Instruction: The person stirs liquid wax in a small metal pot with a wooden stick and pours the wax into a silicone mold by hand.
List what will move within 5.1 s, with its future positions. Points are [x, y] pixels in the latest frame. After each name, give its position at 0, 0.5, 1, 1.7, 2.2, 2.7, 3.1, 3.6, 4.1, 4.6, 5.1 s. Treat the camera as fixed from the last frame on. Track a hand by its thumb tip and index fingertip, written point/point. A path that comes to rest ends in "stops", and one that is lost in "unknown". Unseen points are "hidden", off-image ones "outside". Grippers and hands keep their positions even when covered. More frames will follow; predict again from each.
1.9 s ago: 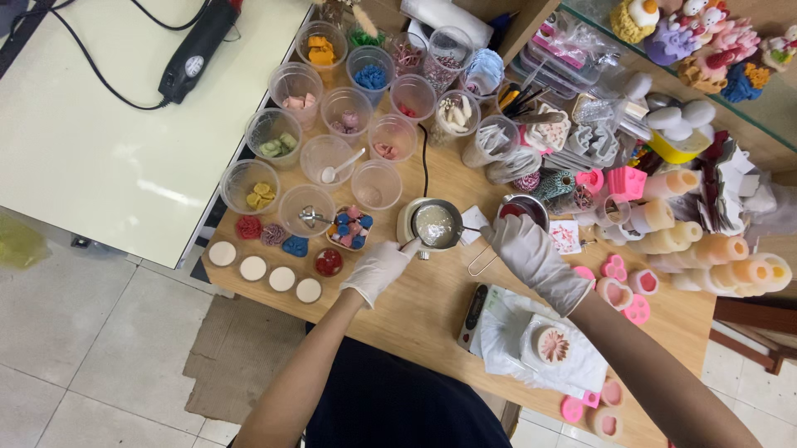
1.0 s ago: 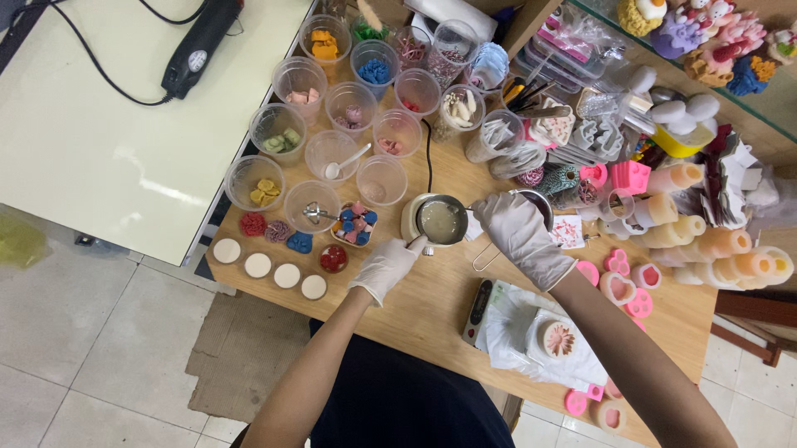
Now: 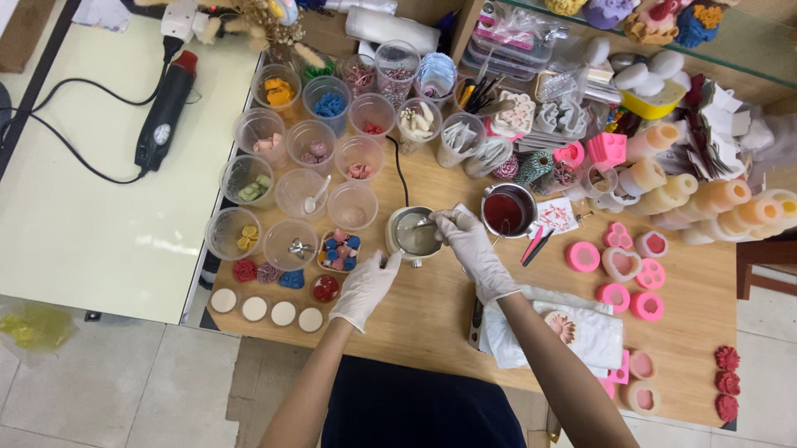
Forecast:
right hand: [438, 218]/[430, 218] [439, 221]/[435, 222] [436, 224]/[430, 226] [433, 231]/[425, 232] [435, 232]/[432, 235] [436, 226]/[436, 224] [441, 232]/[442, 230] [430, 228]/[429, 226] stops

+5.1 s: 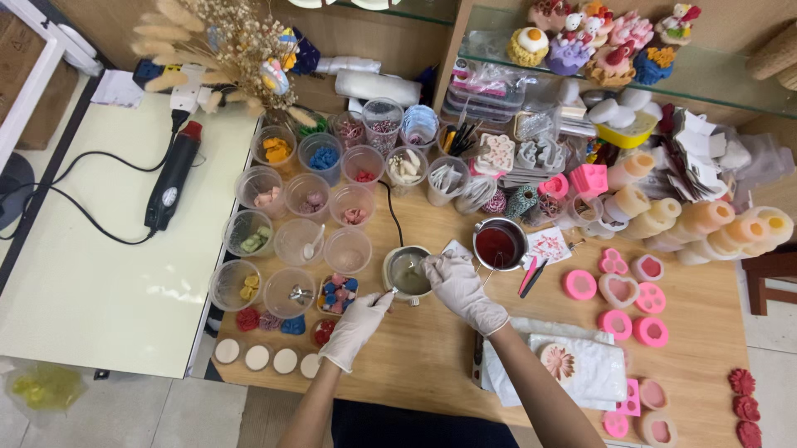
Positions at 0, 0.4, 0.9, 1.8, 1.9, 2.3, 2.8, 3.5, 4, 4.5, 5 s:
thin stirring stick: [420, 266] [432, 268] [428, 265] [429, 263] [424, 260] [428, 263] [423, 264] [432, 272] [429, 271] [435, 271] [436, 275]
right hand: [427, 266]/[425, 264] [439, 273]/[436, 267] [435, 264]/[434, 266] [440, 258]/[437, 264] [435, 261]/[434, 260] [441, 256]/[436, 260] [435, 260]/[432, 261] [439, 259]/[437, 268] [443, 267]/[441, 270] [445, 267]/[446, 272] [446, 265]/[453, 263]

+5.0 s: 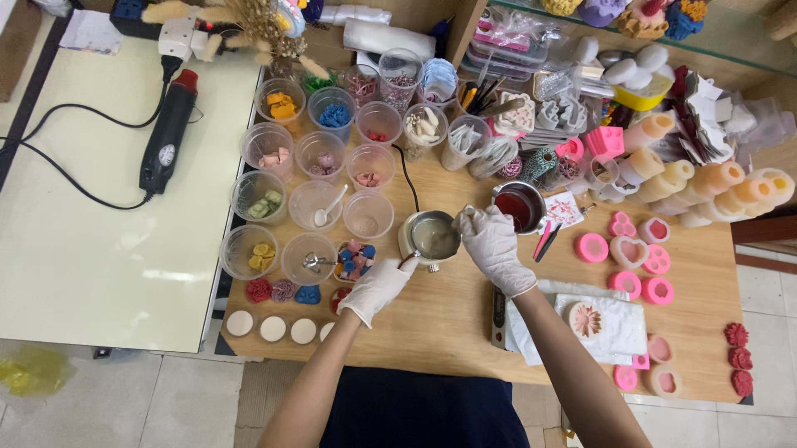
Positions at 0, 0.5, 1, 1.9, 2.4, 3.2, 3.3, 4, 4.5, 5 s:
thin stirring stick: [453, 228] [450, 225] [450, 226] [447, 227] [452, 221] [448, 218] [438, 235] [436, 229] stops
right hand: [464, 217]/[470, 216] [463, 215]/[460, 224] [462, 214]/[457, 224] [462, 214]/[457, 227] [461, 207]/[454, 218] [453, 215]/[443, 216] [450, 221]/[444, 227] [450, 227]/[442, 227] [448, 225]/[443, 227] [444, 221]/[450, 226]

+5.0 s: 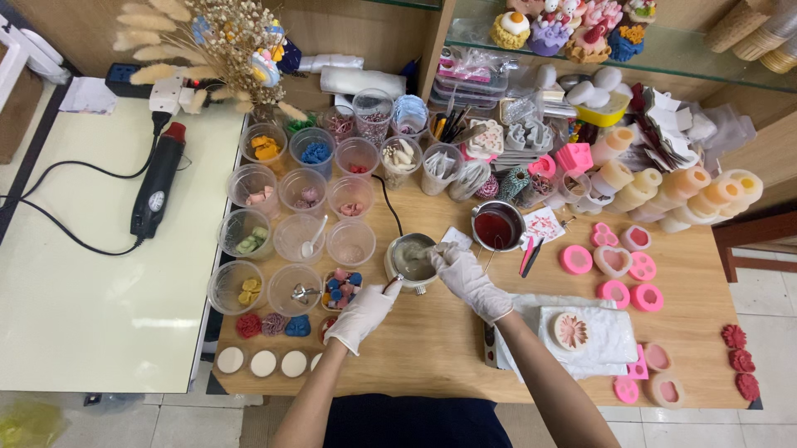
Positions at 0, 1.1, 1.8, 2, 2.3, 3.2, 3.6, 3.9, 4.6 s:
left hand: [401, 281]/[391, 310] [401, 282]/[389, 311] [399, 282]/[388, 311] [398, 283]/[387, 311] [399, 283]/[388, 313] [399, 285]/[387, 311] [389, 289]/[387, 278] stops

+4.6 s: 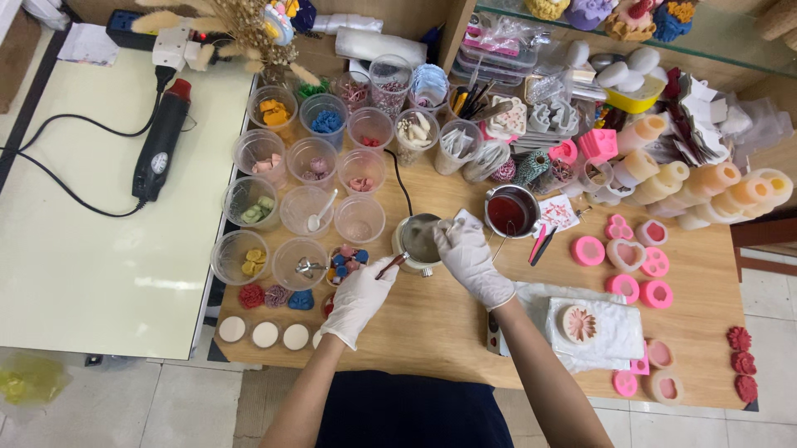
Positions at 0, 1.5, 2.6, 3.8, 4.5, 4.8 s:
thin stirring stick: [431, 229] [450, 225] [442, 231] [443, 237] [432, 239] [431, 239]
right hand: [436, 229]/[443, 225] [459, 221]/[451, 225] [456, 230]/[449, 232] [458, 225]/[452, 236] [441, 232]/[450, 235] [447, 230]/[444, 239]

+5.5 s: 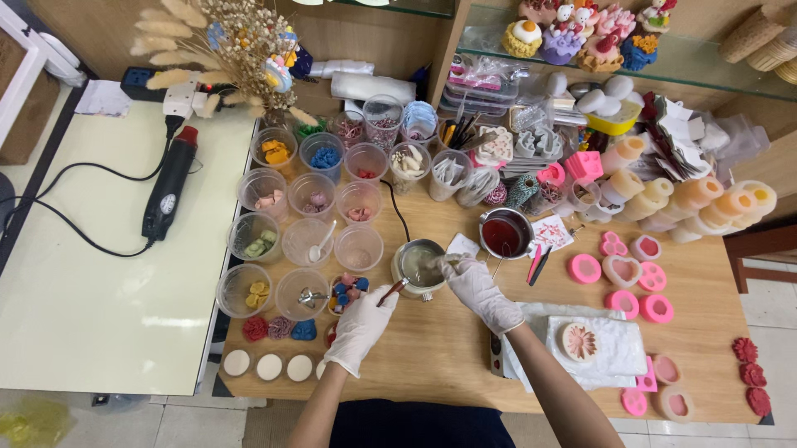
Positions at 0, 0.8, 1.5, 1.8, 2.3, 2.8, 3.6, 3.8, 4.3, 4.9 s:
right hand: [444, 264]/[443, 263] [435, 262]/[430, 267] [451, 253]/[446, 256] [449, 255]/[437, 258] [453, 253]/[448, 257] [439, 259]/[436, 262] [433, 259]/[430, 262] [448, 251]/[442, 255] stops

